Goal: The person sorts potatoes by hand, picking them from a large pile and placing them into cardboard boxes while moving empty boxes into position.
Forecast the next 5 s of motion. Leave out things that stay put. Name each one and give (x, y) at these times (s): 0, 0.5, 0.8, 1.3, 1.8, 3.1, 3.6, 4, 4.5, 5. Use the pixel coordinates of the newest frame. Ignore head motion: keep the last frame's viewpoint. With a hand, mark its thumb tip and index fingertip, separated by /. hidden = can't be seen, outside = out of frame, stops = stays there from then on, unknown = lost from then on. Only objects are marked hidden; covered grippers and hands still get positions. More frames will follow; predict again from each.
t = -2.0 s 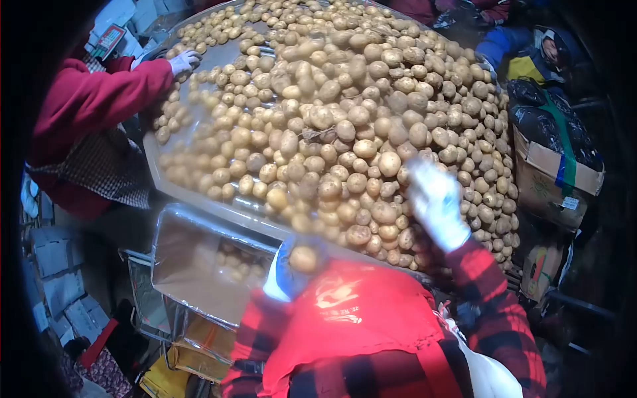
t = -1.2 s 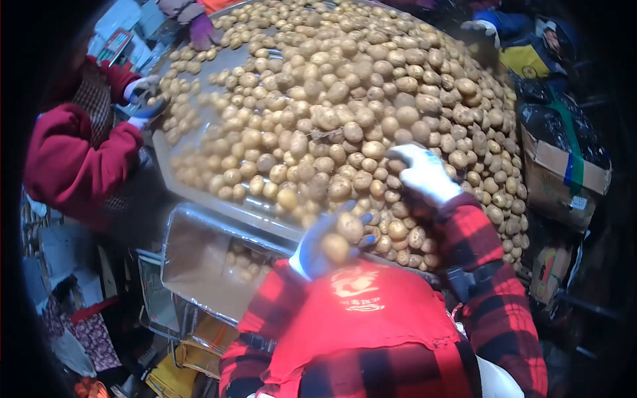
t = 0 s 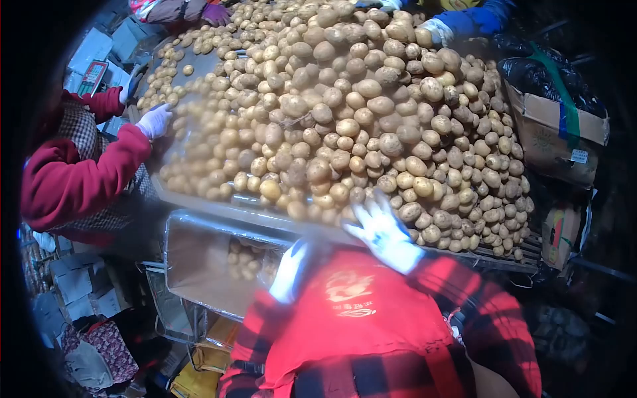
brown potato: hidden (311, 242) (288, 241) (292, 248) hidden hidden hidden hidden hidden hidden
brown potato: hidden hidden hidden hidden hidden (367, 45) (233, 268) hidden hidden hidden
left hand: (312, 246)/(319, 236) (298, 226)/(317, 219) (275, 224)/(293, 214) (296, 239)/(303, 216) (233, 263)/(235, 255) (298, 172)/(317, 167) (219, 274)/(222, 265) (219, 330)/(209, 333) (253, 115)/(239, 101) (300, 89)/(287, 75)
right hand: (358, 229)/(348, 208) (321, 188)/(310, 165) (332, 159)/(323, 152) (299, 181)/(286, 157) (280, 145)/(264, 130) (360, 40)/(357, 38) (301, 202)/(279, 194) (306, 225)/(291, 217) (280, 46)/(274, 31) (286, 56)/(291, 49)

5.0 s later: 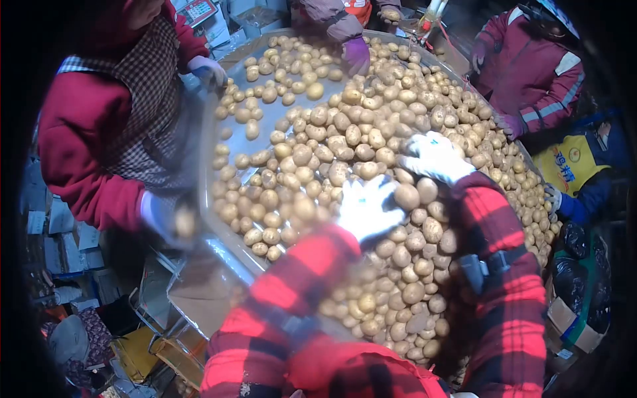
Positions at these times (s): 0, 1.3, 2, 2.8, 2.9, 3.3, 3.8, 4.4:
round tan potato: hidden hidden hidden (304, 249) (300, 251) (294, 253) (263, 323) hidden
scuffed round potato: hidden hidden hidden hidden hidden (307, 225) (259, 296) hidden
left hand: (401, 215)/(395, 184) (299, 269)/(298, 252) (301, 269)/(298, 253) (294, 232)/(311, 226) (288, 227)/(305, 216) (286, 226)/(305, 206) (256, 303)/(255, 282) (202, 351)/(189, 346)
right hand: (405, 161)/(411, 152) (340, 137)/(344, 110) (335, 152)/(322, 136) (322, 152)/(317, 146) (314, 151)/(311, 142) (305, 131)/(300, 125) (285, 294)/(283, 278) (285, 271)/(270, 252)

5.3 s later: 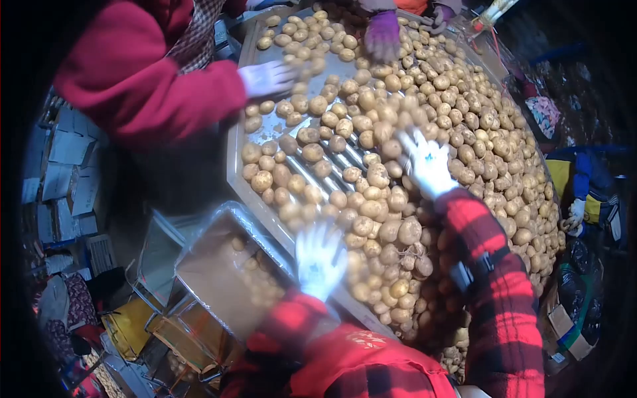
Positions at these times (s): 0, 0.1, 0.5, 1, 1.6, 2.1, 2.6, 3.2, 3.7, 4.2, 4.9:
tan potato: hidden hidden hidden hidden hidden (389, 199) (366, 285) (361, 291) (362, 289) (352, 302) hidden
left hand: (341, 246)/(339, 230) (340, 245)/(338, 229) (340, 246)/(340, 231) (339, 246)/(336, 233) (338, 250)/(336, 235) (339, 231)/(337, 210) (368, 274)/(380, 276) (364, 287)/(373, 271) (374, 303)/(381, 271) (345, 276)/(358, 269) (176, 333)/(170, 325)
right hand: (407, 159)/(404, 132) (413, 142)/(414, 116) (380, 156)/(399, 126) (334, 177)/(340, 144) (396, 89)/(392, 79) (392, 219)/(386, 193) (364, 179)/(358, 157) (330, 175)/(334, 164) (455, 187)/(449, 168) (352, 275)/(350, 262) (384, 294)/(375, 279)

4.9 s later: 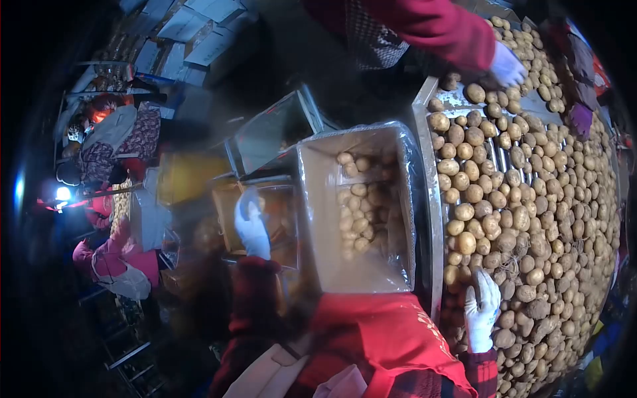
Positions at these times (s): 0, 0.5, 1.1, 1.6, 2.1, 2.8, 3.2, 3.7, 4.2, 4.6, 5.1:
left hand: (253, 201)/(251, 190) (303, 199)/(296, 184) (450, 241)/(464, 228) (475, 222)/(484, 210) (474, 222)/(482, 210) (474, 218)/(480, 207) (473, 221)/(484, 209) (473, 225)/(481, 212) (473, 226)/(483, 212) (473, 227)/(483, 214) (488, 208)/(489, 191)
right hand: (473, 290)/(479, 271) (532, 258)/(546, 237) (512, 265)/(520, 252) (527, 171)/(534, 144) (568, 213)/(577, 199) outside (525, 314)/(543, 294) (572, 195)/(594, 184) (539, 174)/(543, 161) (550, 135)/(548, 127) (516, 214)/(530, 191)

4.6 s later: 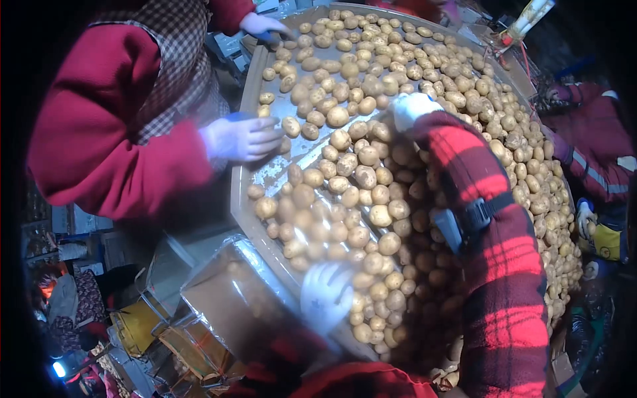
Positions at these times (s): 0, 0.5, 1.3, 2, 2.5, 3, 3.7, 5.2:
round tan potato: hidden hidden (365, 318) (371, 327) (355, 324) (347, 322) hidden hidden
oblong yellow potato: hidden hidden (436, 139) (377, 296) (349, 295) (340, 293) hidden hidden
large tan potato: hidden hidden hidden (449, 256) (380, 298) (371, 296) hidden hidden
left hand: (348, 290)/(351, 271) (343, 274)/(342, 249) (377, 307)/(386, 284) (375, 294)/(401, 278) (324, 268)/(370, 270) (331, 291)/(358, 289) (237, 335)/(225, 325) (354, 324)/(365, 311)
right hand: (395, 121)/(392, 112) (376, 262)/(382, 226) (450, 144)/(447, 133) (443, 262)/(440, 234) (448, 231)/(447, 217) (444, 176)/(438, 158) (270, 355)/(263, 320) (410, 230)/(419, 205)

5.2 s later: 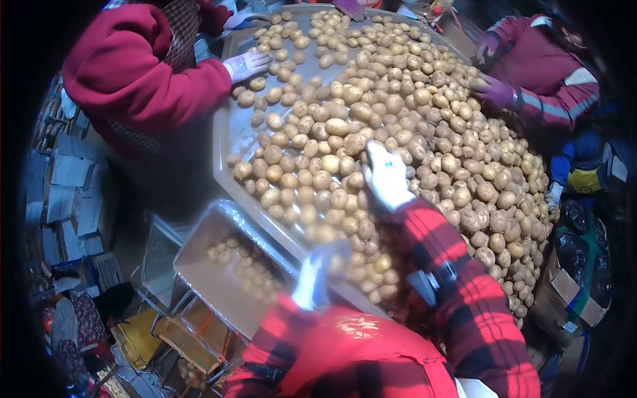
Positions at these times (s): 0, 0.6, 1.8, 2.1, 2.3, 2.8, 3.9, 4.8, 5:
round brown potato: (336, 265) (318, 275) (280, 277) (270, 295) (265, 298) (250, 312) hidden hidden hidden
left hand: (330, 250)/(340, 243) (316, 259)/(328, 250) (257, 269)/(276, 255) (251, 285)/(266, 273) (246, 296)/(257, 280) (233, 302)/(255, 296) (308, 210)/(304, 198) (306, 210)/(301, 198) (304, 209)/(300, 194)
right hand: (365, 165)/(369, 143) (375, 128)/(372, 114) (374, 106)/(372, 97) (351, 106)/(342, 90) (341, 104)/(339, 91) (259, 292)/(243, 271) (332, 205)/(323, 183) (388, 150)/(393, 122) (368, 196)/(369, 164)

